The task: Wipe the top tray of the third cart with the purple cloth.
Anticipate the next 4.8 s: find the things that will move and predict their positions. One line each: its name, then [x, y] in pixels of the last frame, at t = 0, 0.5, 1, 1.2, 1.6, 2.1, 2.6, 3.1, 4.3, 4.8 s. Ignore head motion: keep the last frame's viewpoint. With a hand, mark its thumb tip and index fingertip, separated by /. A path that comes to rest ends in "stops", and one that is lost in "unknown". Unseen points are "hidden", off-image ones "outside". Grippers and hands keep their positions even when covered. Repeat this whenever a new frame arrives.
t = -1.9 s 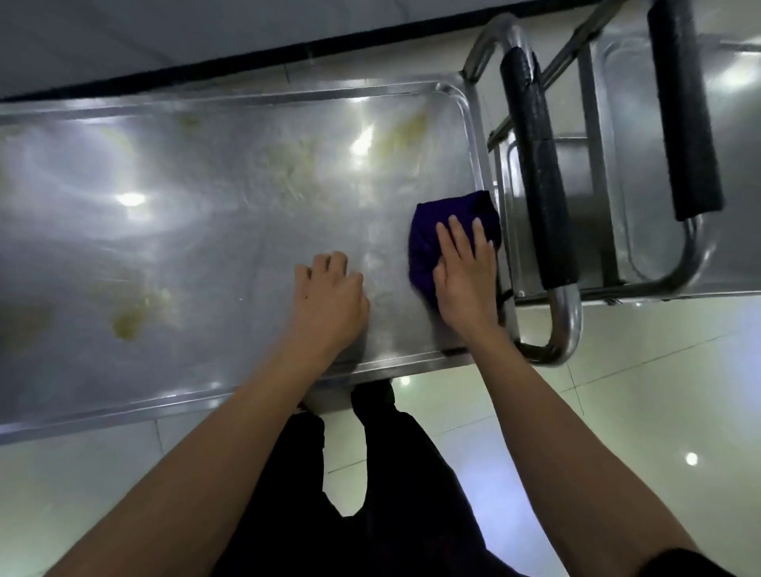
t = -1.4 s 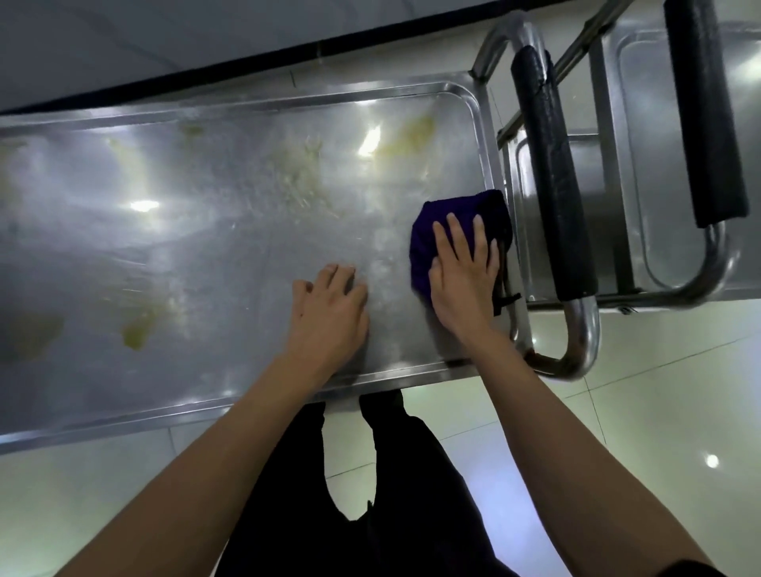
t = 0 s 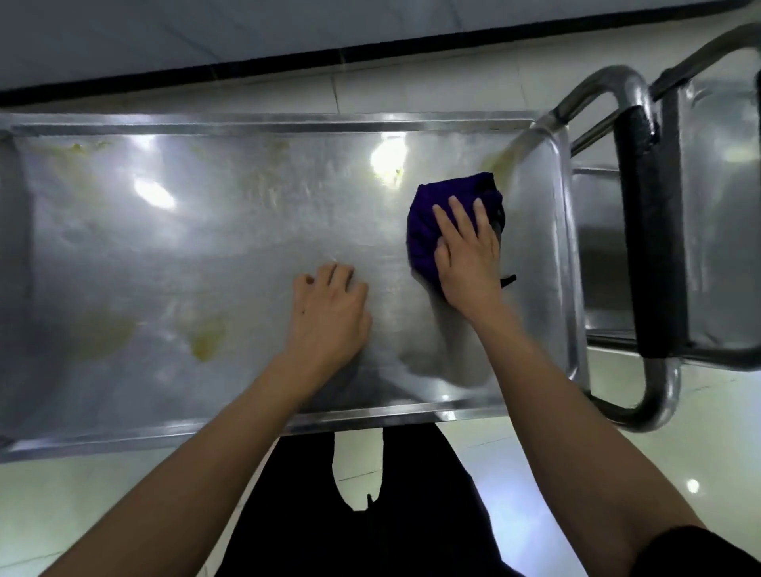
purple cloth: [455, 228] [541, 231] [461, 206] [386, 181] [314, 166] [465, 160] [540, 170] [517, 262] [375, 200] [266, 165]
left hand: [363, 306]/[356, 295] [427, 304]/[426, 279] [336, 269]/[332, 260] [329, 286]/[326, 262] [325, 294]/[323, 261] [403, 254]/[397, 244] [449, 283]/[418, 231] [438, 271]/[423, 228] [246, 239]/[245, 221] [115, 235]/[115, 213]
right hand: [444, 241]/[442, 208] [522, 241]/[528, 210] [438, 212]/[445, 178] [363, 198]/[363, 163] [302, 177]/[293, 149] [453, 163]/[450, 134] [526, 177]/[525, 149] [495, 261]/[503, 233] [333, 206]/[347, 171] [228, 171]/[239, 135]

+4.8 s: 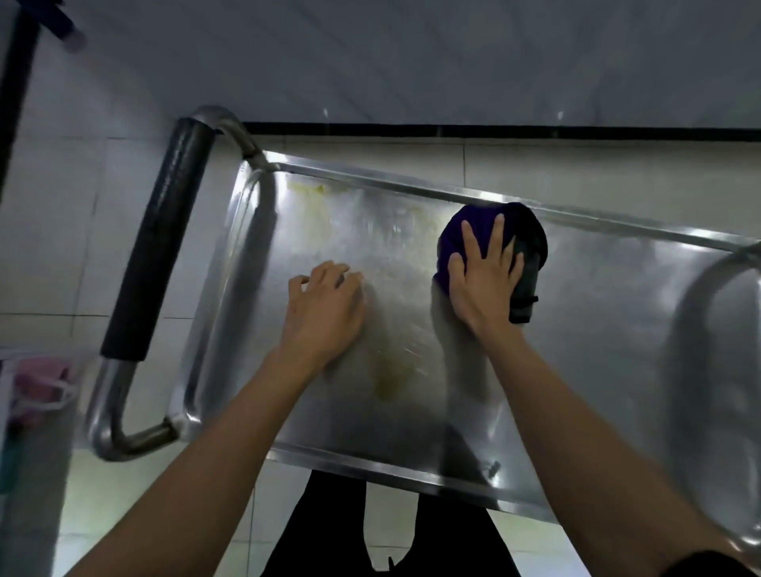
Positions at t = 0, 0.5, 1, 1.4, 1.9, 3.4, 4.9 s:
purple cloth: [491, 258] [376, 221] [285, 196] [400, 240] [544, 306] [255, 275] [369, 373]
left hand: [360, 299]/[356, 277] [265, 281]/[255, 258] [267, 289]/[252, 259] [316, 291]/[304, 270] [435, 323]/[424, 305] [202, 344]/[182, 306] [253, 399]/[255, 379]
right hand: [456, 257]/[469, 226] [341, 227]/[348, 193] [249, 218]/[253, 184] [366, 252]/[372, 220] [511, 307]/[518, 275] [229, 295]/[224, 262] [335, 392]/[335, 350]

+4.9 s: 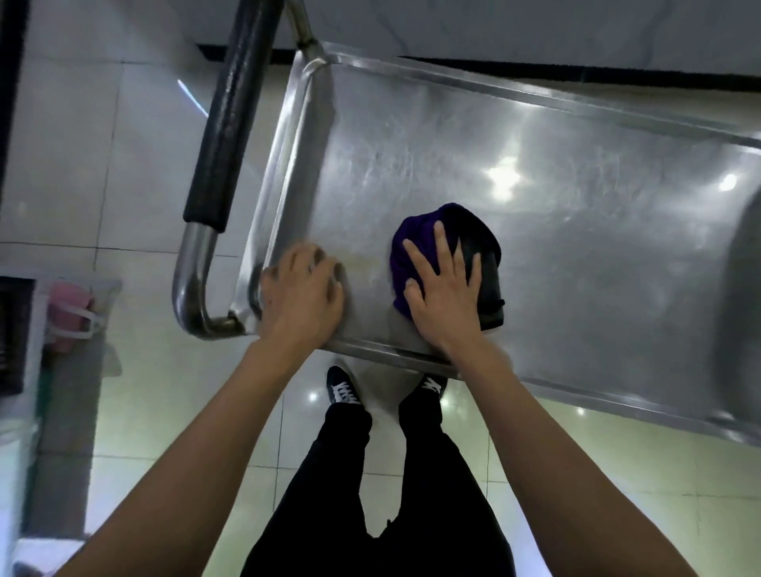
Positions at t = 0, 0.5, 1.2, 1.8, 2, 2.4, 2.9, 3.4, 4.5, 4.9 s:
purple cloth: [447, 264] [322, 218] [374, 255] [537, 335] [554, 350] [504, 358] [366, 332] [314, 312] [430, 201] [418, 158]
left hand: [334, 281]/[332, 266] [269, 298]/[267, 279] [279, 302]/[282, 283] [438, 357]/[436, 334] [453, 372]/[450, 341] [363, 396]/[368, 376] [301, 413]/[303, 380] [278, 379]/[283, 363] [365, 229]/[365, 225] [356, 214]/[343, 188]
right hand: [412, 282]/[411, 243] [295, 240]/[283, 206] [348, 274]/[335, 242] [509, 343]/[503, 308] [521, 356]/[519, 317] [470, 364]/[468, 326] [342, 353]/[323, 325] [300, 337]/[277, 311] [414, 216]/[402, 183] [397, 168]/[389, 137]

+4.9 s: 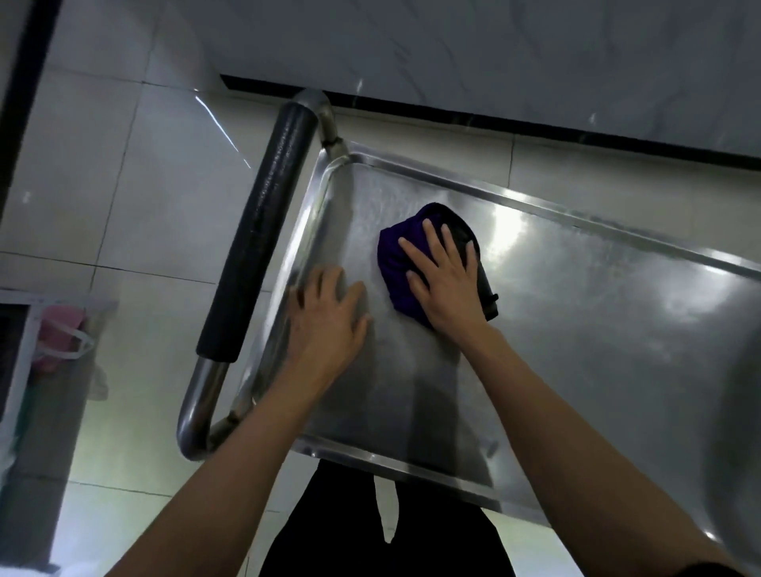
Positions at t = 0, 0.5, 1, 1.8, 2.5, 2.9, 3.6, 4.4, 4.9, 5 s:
purple cloth: [433, 263] [370, 185] [351, 241] [322, 411] [416, 424] [417, 442] [416, 415] [454, 241] [481, 469] [484, 472]
left hand: [367, 315]/[356, 284] [381, 342]/[359, 301] [393, 382]/[370, 356] [373, 511]/[370, 501] [356, 363]/[354, 342] [353, 360]/[362, 333] [357, 372]/[363, 339] [380, 370]/[368, 332] [398, 380]/[437, 342] [429, 374]/[457, 338]
right hand: [411, 271]/[406, 238] [352, 198]/[337, 176] [334, 262]/[311, 239] [312, 445]/[285, 423] [392, 455]/[377, 420] [383, 456]/[389, 412] [384, 411]/[399, 377] [425, 245]/[433, 217] [456, 471]/[469, 433] [460, 478]/[473, 439]

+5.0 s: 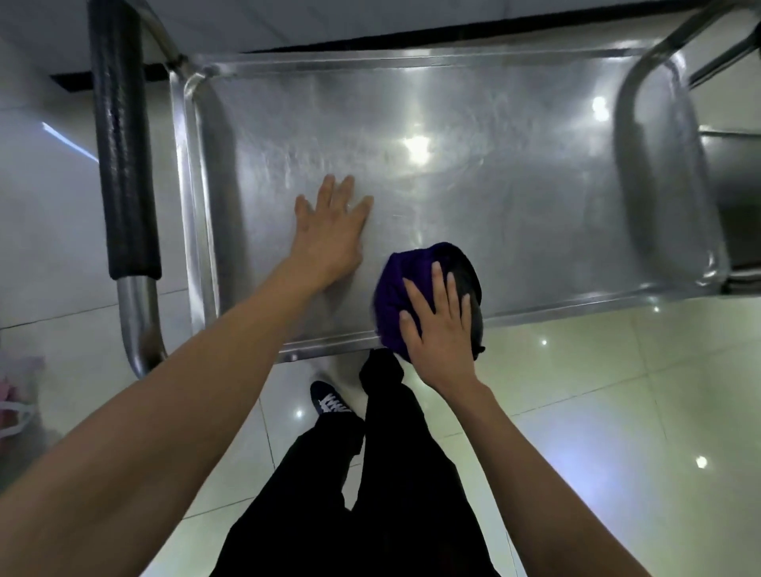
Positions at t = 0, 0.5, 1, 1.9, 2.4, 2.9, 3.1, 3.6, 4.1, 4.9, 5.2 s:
purple cloth: [428, 300] [434, 224] [404, 89] [498, 283] [482, 110] [504, 142] [535, 235] [558, 272] [544, 111] [611, 262] [621, 270]
left hand: [350, 238]/[363, 196] [356, 211]/[364, 185] [385, 206]/[365, 184] [431, 206]/[434, 185] [439, 199]/[431, 193] [449, 208]/[433, 184] [446, 211]/[438, 180] [497, 189]/[496, 180] [498, 186]/[493, 184] [518, 215]/[531, 180] [561, 189]/[559, 173]
right hand: [409, 312]/[411, 279] [411, 230]/[411, 201] [380, 97]/[377, 70] [476, 285]/[475, 255] [460, 114]/[459, 89] [484, 150]/[481, 123] [513, 244]/[513, 213] [539, 276]/[535, 245] [527, 118]/[523, 89] [593, 269]/[591, 236] [602, 275]/[601, 241]

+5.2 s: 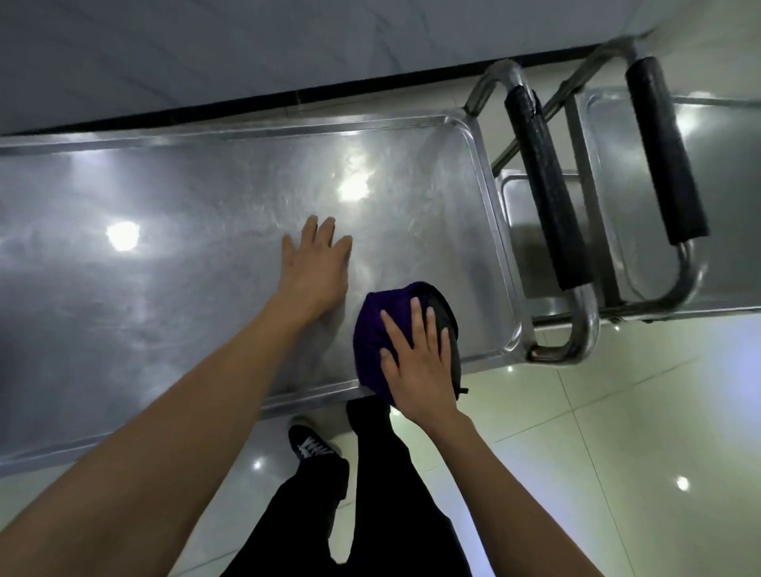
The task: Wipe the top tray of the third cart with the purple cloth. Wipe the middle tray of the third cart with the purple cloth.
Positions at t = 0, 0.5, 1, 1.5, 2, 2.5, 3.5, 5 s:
purple cloth: [408, 341] [397, 186] [418, 195] [481, 333] [450, 177] [443, 172] [373, 401] [342, 397]
left hand: [339, 260]/[343, 242] [340, 258]/[341, 242] [358, 259]/[344, 237] [401, 271]/[404, 250] [405, 275]/[403, 248] [401, 272]/[404, 246] [299, 474]/[304, 445] [288, 418]/[290, 396]
right hand: [388, 348]/[390, 311] [377, 192]/[374, 162] [400, 198]/[401, 168] [459, 335]/[469, 299] [428, 172]/[436, 149] [422, 172]/[425, 150] [377, 433]/[364, 398] [341, 406]/[341, 383]

